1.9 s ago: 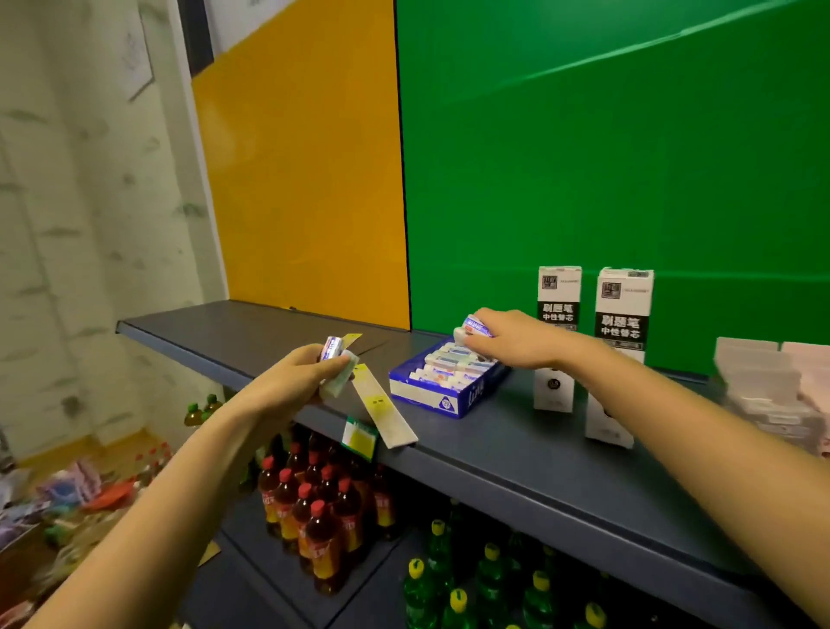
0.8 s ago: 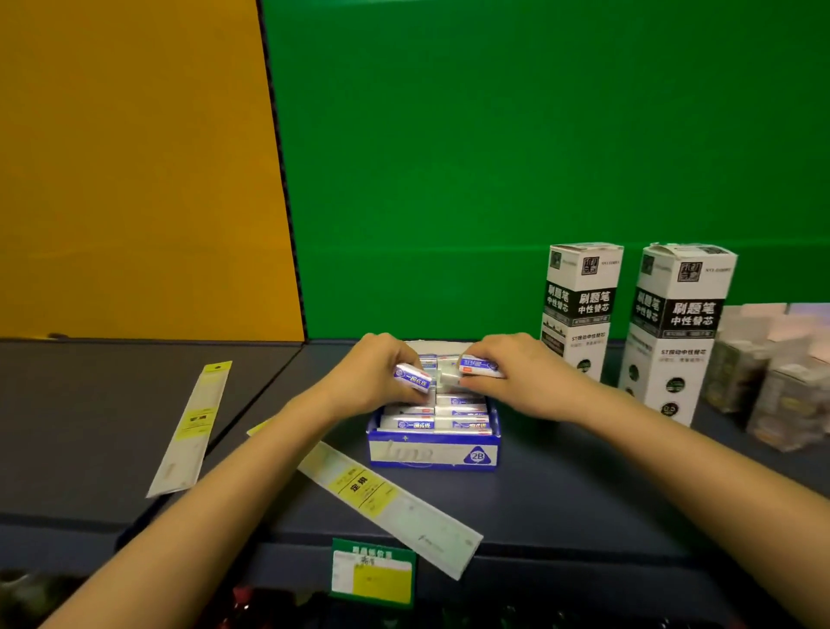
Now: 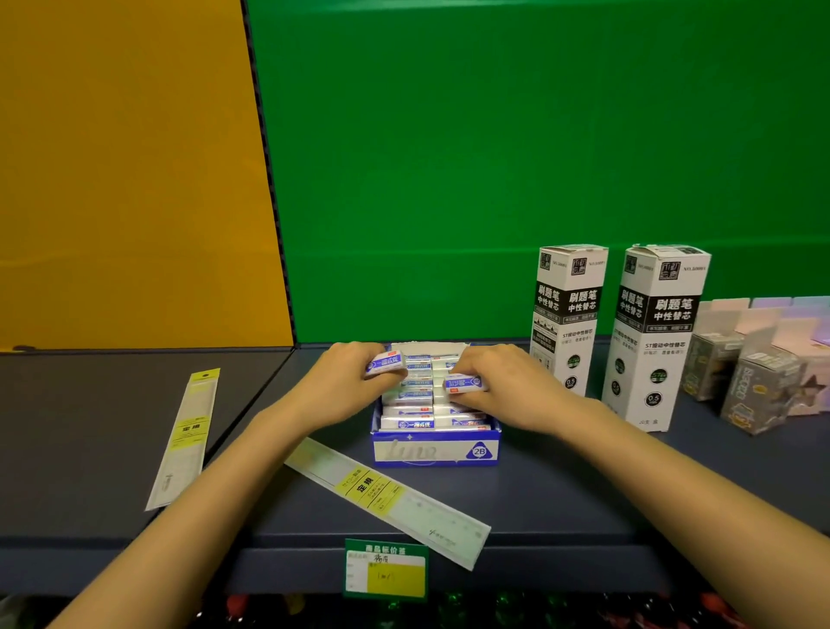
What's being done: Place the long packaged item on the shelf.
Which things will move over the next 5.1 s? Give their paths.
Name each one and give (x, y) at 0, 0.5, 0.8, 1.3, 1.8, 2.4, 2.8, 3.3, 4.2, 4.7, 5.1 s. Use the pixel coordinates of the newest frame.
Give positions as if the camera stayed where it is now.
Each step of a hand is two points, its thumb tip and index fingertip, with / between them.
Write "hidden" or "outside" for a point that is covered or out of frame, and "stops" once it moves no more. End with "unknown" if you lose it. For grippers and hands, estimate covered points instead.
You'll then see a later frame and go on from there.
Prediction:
white erasers with blue sleeves: (388, 364) (407, 387) (409, 404) (414, 409) (413, 410) (413, 410) (413, 410) hidden hidden hidden hidden
white erasers with blue sleeves: (463, 384) (453, 384) (457, 382) (451, 407) (445, 412) (445, 412) (445, 412) hidden hidden hidden hidden
packaged ruler with yellow label: (187, 437) (187, 437) (187, 437) (187, 437) (187, 437) (190, 432) (200, 432) (190, 430) (478, 303) outside outside
packaged ruler with yellow label: (372, 492) (372, 492) (372, 492) (372, 492) (372, 492) (326, 469) (311, 468) (356, 488) (764, 355) outside outside
left hand: (408, 368)/(390, 379) (409, 387)/(409, 378) (410, 402)/(415, 385) (411, 403)/(415, 397) (402, 397)/(403, 402) (220, 426)/(171, 425) (217, 444)/(185, 460) (216, 443)/(189, 454) (473, 303)/(496, 335) outside outside
right hand: (442, 385)/(441, 369) (449, 378)/(454, 384) (448, 385)/(441, 370) (449, 407)/(444, 389) (438, 398)/(437, 403) (321, 471)/(338, 454) (320, 476)/(326, 445) (304, 491)/(340, 470) (764, 304)/(737, 297) outside outside

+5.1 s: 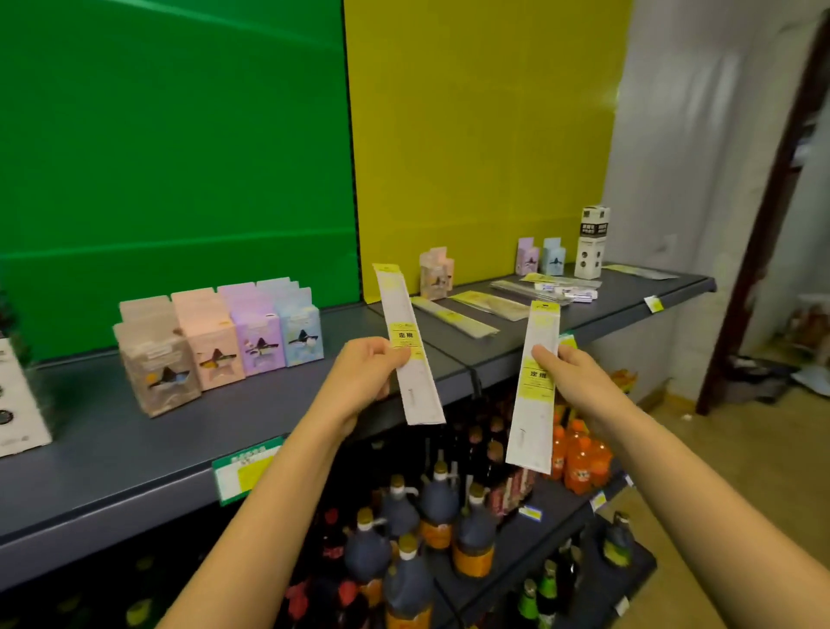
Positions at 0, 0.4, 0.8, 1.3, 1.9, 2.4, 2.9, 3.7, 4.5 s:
packaged ruler with yellow label: (407, 342) (449, 287) (454, 303) (450, 316) stops
packaged ruler with yellow label: (536, 385) (529, 302) (486, 288) (445, 313) (446, 322) (444, 315) stops
small gray star-window box: (432, 278) (432, 278) (432, 278) (432, 278) (432, 278) (432, 278) (435, 275) (432, 244) (242, 357)
small pink star-window box: (445, 271) (445, 271) (445, 271) (445, 271) (445, 271) (445, 271) (449, 266) (460, 235) (393, 289)
left hand: (406, 349)/(396, 366) (455, 288)/(453, 305) (459, 299)/(460, 315) (451, 306)/(449, 320) (445, 304)/(447, 321) (460, 276)/(443, 280) (452, 279)/(425, 257) (438, 252)/(422, 235) (236, 376)/(195, 357)
right hand: (531, 345)/(521, 357) (524, 282)/(513, 283) (482, 269)/(475, 265) (449, 293)/(443, 287) (449, 300)/(446, 285) (471, 266)/(464, 273) (453, 276)/(448, 250) (446, 241)/(441, 231) (350, 301)/(345, 281)

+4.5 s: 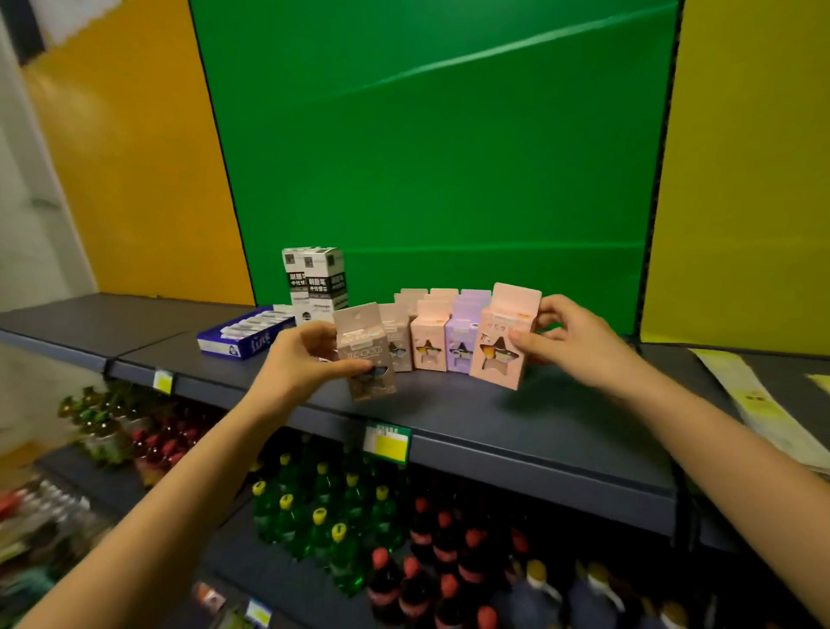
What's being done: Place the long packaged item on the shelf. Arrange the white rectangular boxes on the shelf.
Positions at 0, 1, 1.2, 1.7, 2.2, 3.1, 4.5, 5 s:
small gray star-window box: (366, 353) (374, 345) (381, 344) (381, 344) (382, 355) stops
small pink star-window box: (503, 337) (416, 348) (413, 348) (416, 348) stops
tall white pen refill box: (300, 285) (300, 285) (300, 285) (300, 285) (300, 285) (251, 273) hidden hidden
left hand: (369, 365)/(359, 341) (370, 351)/(362, 326) (374, 350)/(370, 325) (372, 346)/(369, 315) (293, 291)/(275, 271) (256, 264)/(257, 259) unknown
right hand: (505, 334)/(517, 311) (417, 350)/(432, 321) (414, 348)/(423, 324) (412, 345)/(432, 329) (312, 295)/(345, 257) (312, 274)/(339, 265) unknown

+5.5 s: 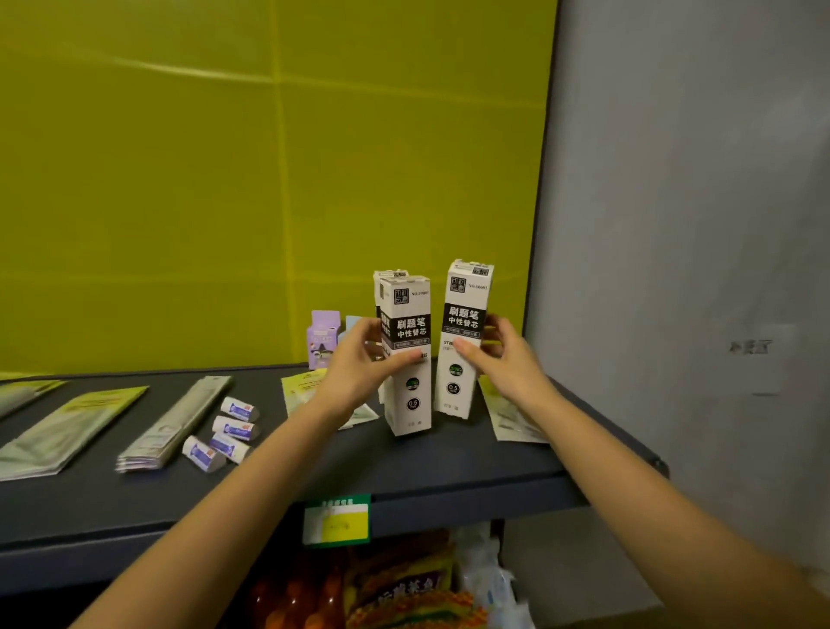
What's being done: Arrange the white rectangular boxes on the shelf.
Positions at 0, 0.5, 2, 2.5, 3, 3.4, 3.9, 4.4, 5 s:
tall white pen refill box: (462, 338) (456, 350) stops
set square packets with yellow tops: (315, 394) (315, 394) (322, 382) (204, 368) outside outside (37, 412) (14, 432) (64, 437)
set square packets with yellow tops: (512, 415) (512, 415) (543, 381) (554, 318) (319, 353) (147, 376) (101, 380) (71, 401) (56, 423)
left hand: (420, 347)/(399, 323) (417, 362)/(395, 341) (336, 392)/(297, 377) (203, 388)/(167, 344) outside outside (20, 420)/(40, 384) (1, 423)/(25, 414) (42, 398)/(47, 395)
right hand: (453, 338)/(472, 312) (451, 360)/(462, 333) (536, 381)/(557, 366) (542, 317)/(560, 287) (307, 358)/(328, 318) (139, 372)/(168, 348) (99, 376)/(131, 352) (68, 403)/(107, 379) (66, 401)/(87, 397)

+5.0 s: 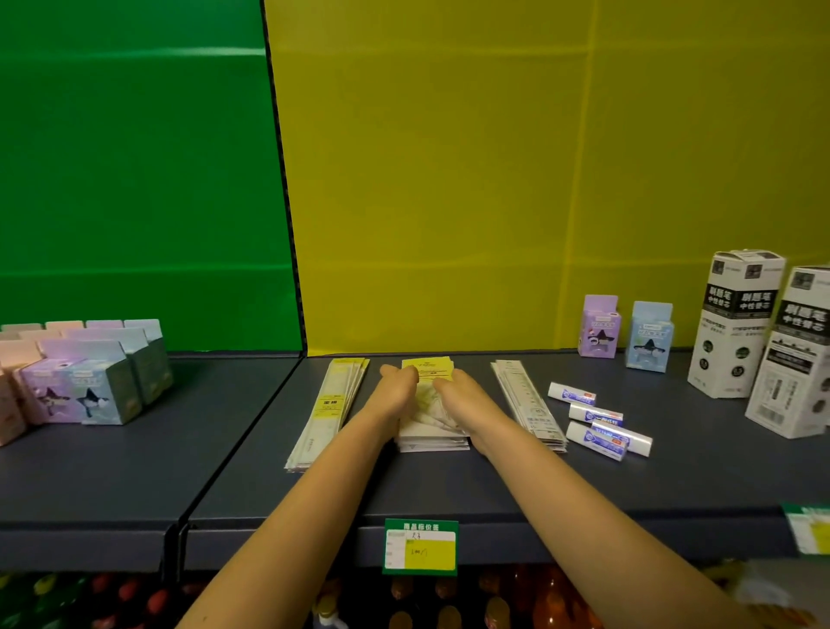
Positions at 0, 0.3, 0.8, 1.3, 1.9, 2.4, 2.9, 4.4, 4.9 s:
white erasers with blue sleeves: (584, 403) (584, 403) (584, 403) (584, 403) (604, 403) (541, 342) (4, 468) outside outside
white erasers with blue sleeves: (610, 440) (610, 440) (610, 440) (589, 437) (673, 439) (647, 365) (307, 389) outside outside
left hand: (412, 376)/(392, 372) (417, 376)/(407, 372) (438, 362)/(439, 345) (586, 385)/(570, 356) (607, 412)/(586, 390) (557, 359)/(536, 354) (56, 480)/(33, 484) outside outside
right hand: (441, 380)/(437, 376) (443, 369)/(437, 377) (506, 385)/(501, 353) (571, 434)/(592, 411) (661, 444)/(660, 429) (626, 376)/(624, 366) (276, 390)/(287, 388) outside outside

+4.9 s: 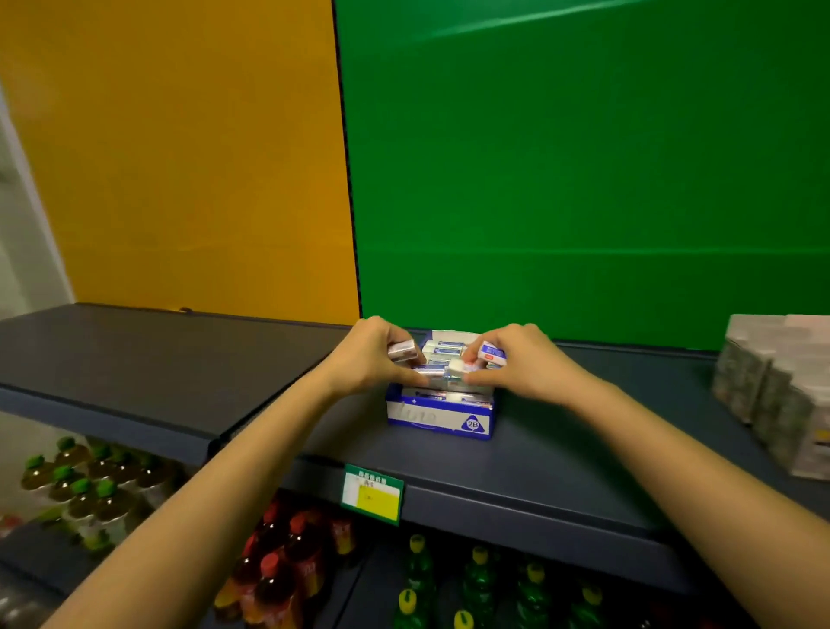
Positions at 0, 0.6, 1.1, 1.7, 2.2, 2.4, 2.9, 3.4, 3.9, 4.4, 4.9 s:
white erasers with blue sleeves: (414, 359) (413, 376) (406, 360) (396, 348) (411, 364) (416, 380) (431, 395) (428, 394) stops
white erasers with blue sleeves: (480, 361) (483, 382) (492, 374) (460, 382) (464, 399) stops
left hand: (427, 380)/(423, 363) (421, 389)/(421, 378) (421, 371)/(421, 365) (394, 343)/(411, 344) (409, 369)/(422, 351) (413, 384)/(427, 366) (421, 388)/(428, 384) (413, 380)/(427, 393) (421, 371)/(445, 369) (435, 356)/(442, 348) (435, 362)/(440, 372)
right hand: (462, 377)/(462, 361) (454, 396)/(462, 388) (453, 389)/(458, 374) (451, 382)/(441, 359) (461, 401)/(451, 389) (467, 400)/(459, 389) (458, 392)/(458, 397) (459, 397)/(468, 406) (456, 387)/(448, 384) (455, 370)/(467, 364) (478, 367)/(477, 359)

